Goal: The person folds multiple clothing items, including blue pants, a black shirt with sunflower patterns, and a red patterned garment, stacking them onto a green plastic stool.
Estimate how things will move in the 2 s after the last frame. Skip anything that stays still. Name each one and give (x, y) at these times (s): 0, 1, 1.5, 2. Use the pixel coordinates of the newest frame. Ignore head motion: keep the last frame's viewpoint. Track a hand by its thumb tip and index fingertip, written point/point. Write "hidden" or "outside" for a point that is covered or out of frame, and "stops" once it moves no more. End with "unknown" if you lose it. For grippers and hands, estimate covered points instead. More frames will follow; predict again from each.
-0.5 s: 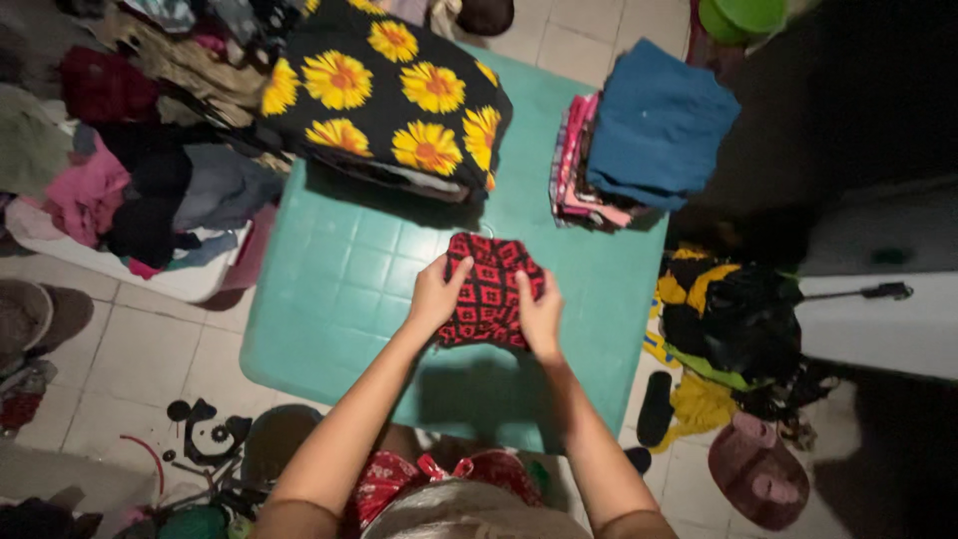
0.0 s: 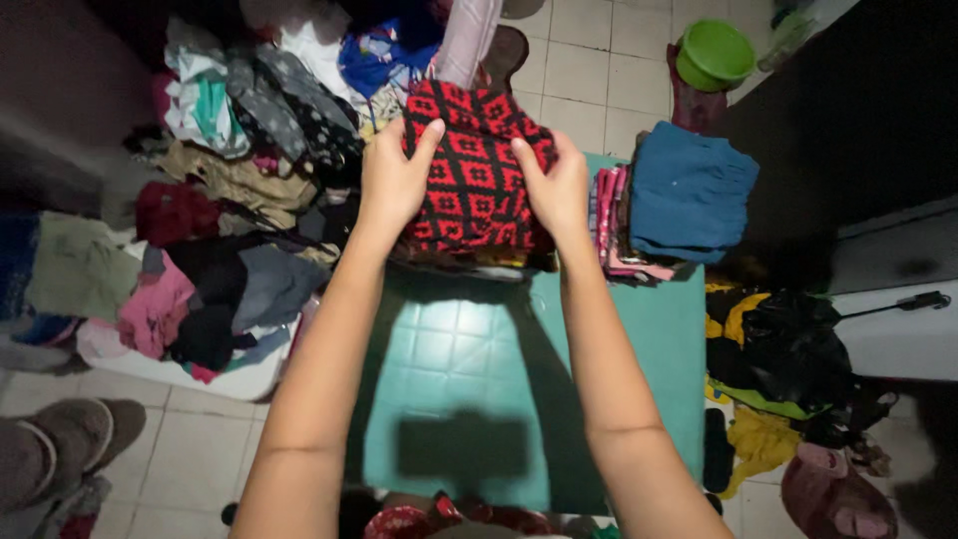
folded red and black patterned garment: (474, 168) (427, 171) (437, 188) (442, 191)
left hand: (439, 127)/(427, 129) (370, 146)/(354, 129) (436, 175)/(433, 136) (430, 163)/(431, 130)
right hand: (518, 146)/(529, 143) (513, 167)/(521, 152) (451, 178)/(456, 141) (472, 176)/(476, 142)

